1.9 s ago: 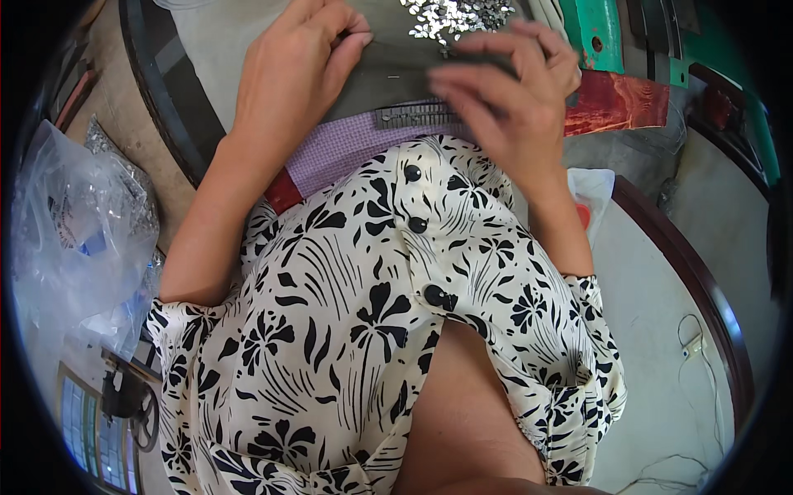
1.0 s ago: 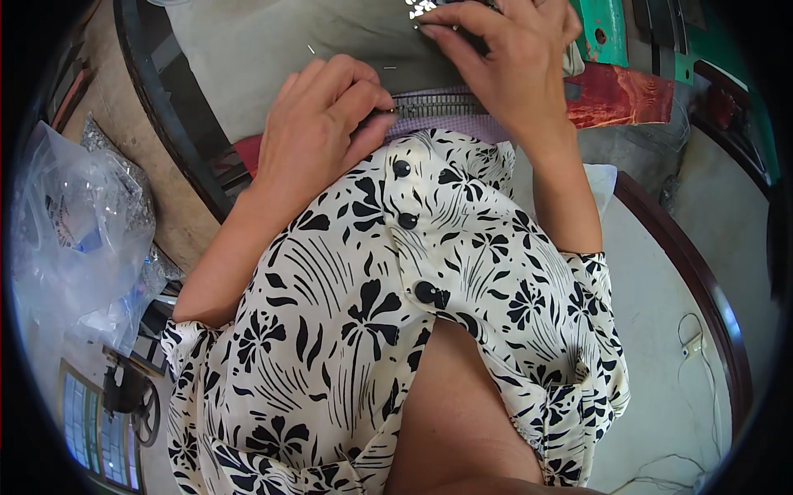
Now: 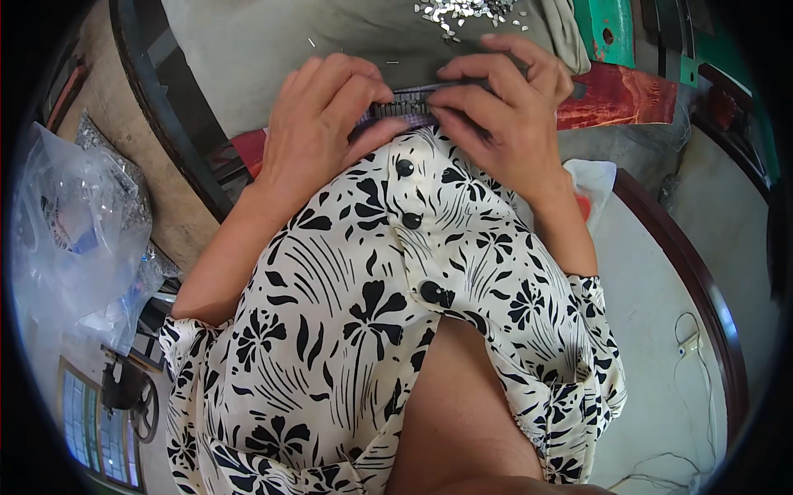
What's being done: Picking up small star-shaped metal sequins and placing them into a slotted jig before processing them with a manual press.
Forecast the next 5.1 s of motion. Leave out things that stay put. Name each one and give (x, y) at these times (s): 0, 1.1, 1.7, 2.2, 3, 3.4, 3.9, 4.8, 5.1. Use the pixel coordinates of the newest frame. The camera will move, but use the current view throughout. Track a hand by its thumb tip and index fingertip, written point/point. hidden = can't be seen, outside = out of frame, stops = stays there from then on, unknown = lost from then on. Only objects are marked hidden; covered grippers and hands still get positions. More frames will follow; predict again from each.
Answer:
slotted metal strip jig: (415, 106) (404, 106) (412, 105) (397, 107) (408, 106) (424, 104) (413, 103) (423, 100) (438, 76)
left hand: (390, 120)/(378, 96) (372, 125)/(361, 98) (384, 94)/(382, 85) (373, 43)/(364, 33) (378, 112)/(378, 98) (393, 108)/(386, 97) (383, 123)/(376, 94) (390, 103)/(388, 83) (373, 42)/(369, 28)
right hand: (441, 112)/(439, 100) (429, 45)/(445, 42) (446, 82)/(445, 72) (428, 73)/(431, 60) (438, 102)/(440, 94) (447, 39)/(458, 34) (447, 48)/(461, 42) (464, 55)/(468, 51) (449, 28)/(458, 23)

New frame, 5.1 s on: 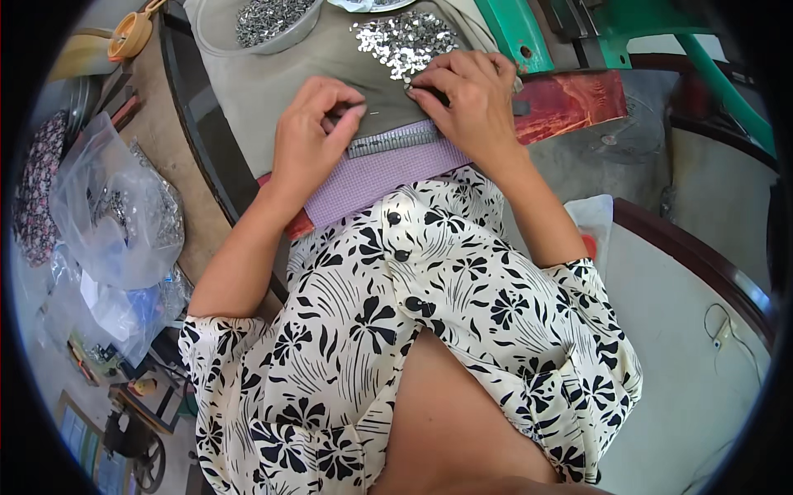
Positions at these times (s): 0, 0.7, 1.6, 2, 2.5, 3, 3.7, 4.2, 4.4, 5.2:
slotted metal strip jig: (393, 141) (393, 141) (393, 141) (393, 141) (393, 141) (418, 120) (423, 121) (393, 129) (382, 133) (390, 130)
left hand: (357, 112)/(353, 101) (348, 84)/(346, 75) (370, 68)/(361, 61) (358, 75)/(354, 65) (369, 76)/(360, 69) (402, 128)/(392, 120) (417, 127)/(410, 121) (385, 146)/(377, 110) (338, 157)/(330, 131) (349, 146)/(352, 136)
right hand: (415, 92)/(421, 87) (430, 81)/(426, 69) (429, 87)/(435, 77) (437, 95)/(436, 84) (417, 79)/(419, 70) (440, 111)/(445, 100) (439, 123)/(441, 115) (434, 131)/(436, 121) (438, 133)/(438, 122) (435, 112)/(438, 104)

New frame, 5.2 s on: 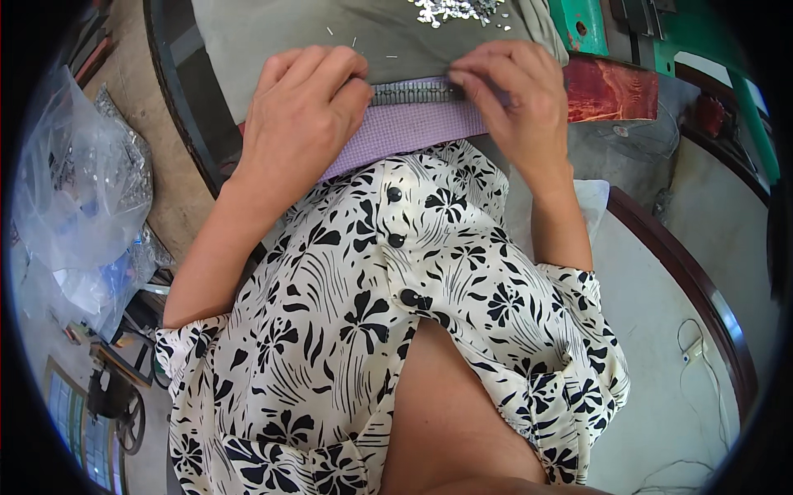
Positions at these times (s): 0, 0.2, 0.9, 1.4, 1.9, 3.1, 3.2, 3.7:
slotted metal strip jig: (410, 94) (415, 94) (404, 96) (401, 93) (415, 93) (430, 92) (425, 92) (399, 92)
left hand: (355, 104)/(360, 93) (351, 97)/(354, 87) (343, 68)/(340, 55) (366, 103)/(359, 94) (376, 111)/(365, 93) (415, 102)/(414, 84) (411, 103)/(410, 81) (341, 115)/(330, 89)
right hand: (459, 78)/(465, 71) (465, 45)/(470, 37) (444, 94)/(449, 81) (440, 97)/(449, 90) (450, 29)/(466, 28) (464, 106)/(462, 97) (464, 106)/(460, 96) (457, 103)/(457, 92)

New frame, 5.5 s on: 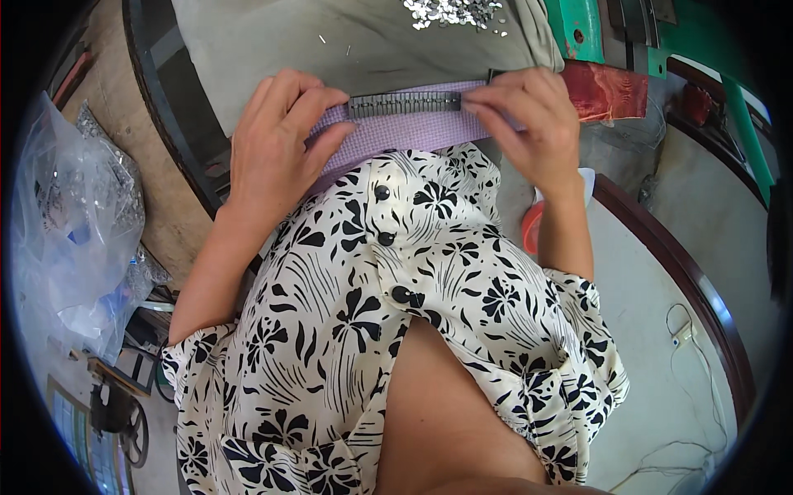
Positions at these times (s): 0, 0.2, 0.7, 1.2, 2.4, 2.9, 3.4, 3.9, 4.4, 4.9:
slotted metal strip jig: (404, 104) (400, 102) (400, 105) (388, 99) (390, 84) (383, 88) (398, 98) (395, 86) stops
left hand: (341, 129)/(334, 100) (339, 124)/(333, 97) (343, 125)/(338, 104) (325, 120)/(321, 92) (325, 108)/(325, 77) (330, 111)/(325, 84) (339, 122)/(332, 92) (365, 78)/(369, 48) (431, 36)/(447, 13) outside
right hand: (475, 103)/(472, 92) (450, 108)/(450, 102) (459, 120)/(459, 91) (448, 110)/(449, 91) (448, 97)/(452, 80) (446, 91)/(445, 83) (461, 85)/(465, 78) outside outside outside

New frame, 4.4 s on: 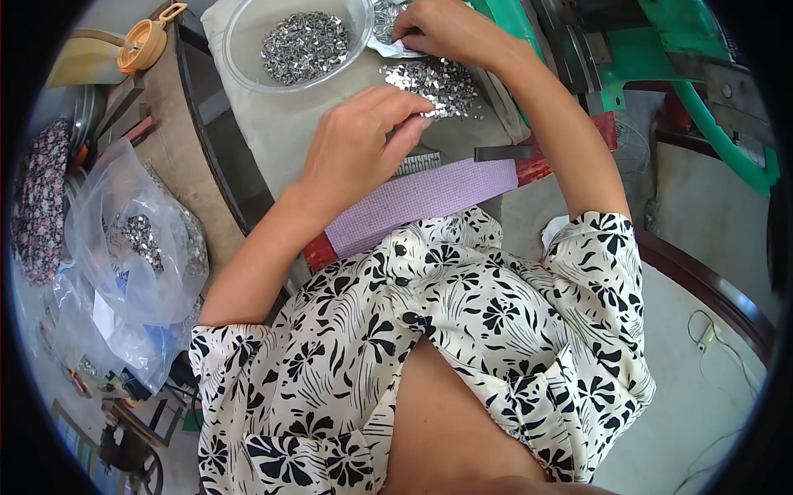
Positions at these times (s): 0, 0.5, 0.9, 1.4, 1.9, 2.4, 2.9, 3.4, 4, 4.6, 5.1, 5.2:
slotted metal strip jig: (408, 165) (408, 165) (408, 165) (408, 165) (408, 165) (408, 165) (408, 165) (387, 165) (424, 156) (386, 166) stops
left hand: (414, 124)/(422, 104) (386, 11)/(377, 1) outside outside/(400, 0) (393, 16)/(400, 15) (406, 171)/(429, 142) (374, 185)/(387, 154) (354, 185)/(349, 166) (407, 161)/(406, 154) (348, 196)/(346, 165) (388, 200)/(405, 165) (371, 201)/(377, 159)
right hand: (407, 37)/(397, 30) (398, 11)/(400, 20) outside outside/(408, 8) (413, 2)/(407, 7) (405, 51)/(413, 59) (393, 116)/(401, 109) (406, 113)/(409, 107) (411, 119)/(414, 113) (400, 126)/(406, 121) stops

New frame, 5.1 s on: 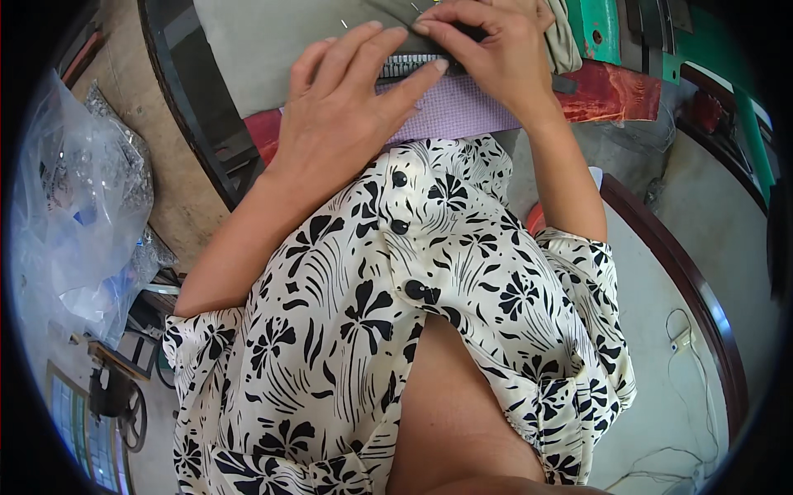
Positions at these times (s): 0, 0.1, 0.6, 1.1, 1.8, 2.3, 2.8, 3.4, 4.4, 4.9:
left hand: (398, 110)/(431, 70) (375, 107)/(395, 56) (348, 87)/(345, 63) (352, 85)/(351, 63) (350, 85)/(346, 74) (348, 83)/(346, 70) stops
right hand: (427, 27)/(437, 22) (432, 29)/(442, 24) (372, 52)/(378, 45) (372, 58)/(379, 48) (377, 58)/(383, 49) (383, 54)/(391, 47) (402, 52)/(412, 46) (406, 52)/(419, 47) (412, 56)/(424, 48) (430, 55)/(439, 49)

